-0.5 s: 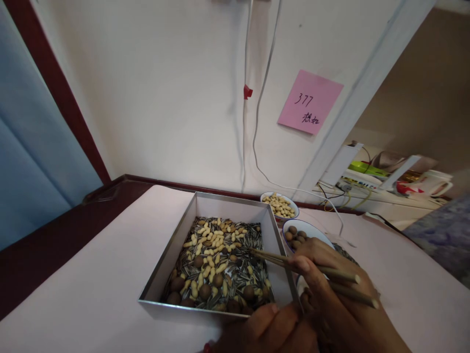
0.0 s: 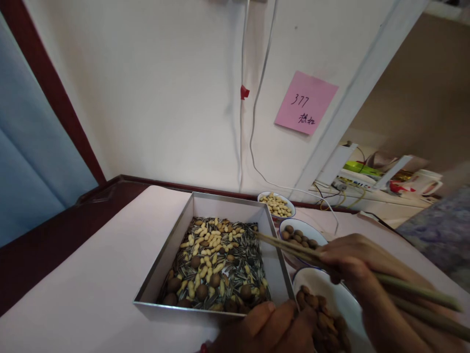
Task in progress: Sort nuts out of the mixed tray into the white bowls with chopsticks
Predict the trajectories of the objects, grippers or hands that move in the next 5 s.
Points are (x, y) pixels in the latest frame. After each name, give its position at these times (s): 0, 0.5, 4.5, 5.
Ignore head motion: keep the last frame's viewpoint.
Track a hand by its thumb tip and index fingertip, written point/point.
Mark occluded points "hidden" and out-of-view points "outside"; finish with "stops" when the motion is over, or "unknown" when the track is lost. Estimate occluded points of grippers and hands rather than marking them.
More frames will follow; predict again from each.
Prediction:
pair of wooden chopsticks: (345, 270) (446, 258) (309, 264) (290, 264)
right hand: (323, 255)/(311, 263) (441, 240)/(413, 247) (296, 248)/(293, 272) (279, 249)/(280, 273)

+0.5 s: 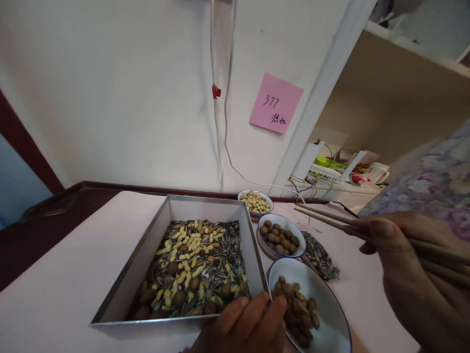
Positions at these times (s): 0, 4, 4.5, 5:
pair of wooden chopsticks: (378, 237) (277, 258) (262, 260) (281, 258)
right hand: (374, 222)/(357, 230) (265, 244)/(264, 266) (252, 246)/(254, 270) (274, 243)/(272, 267)

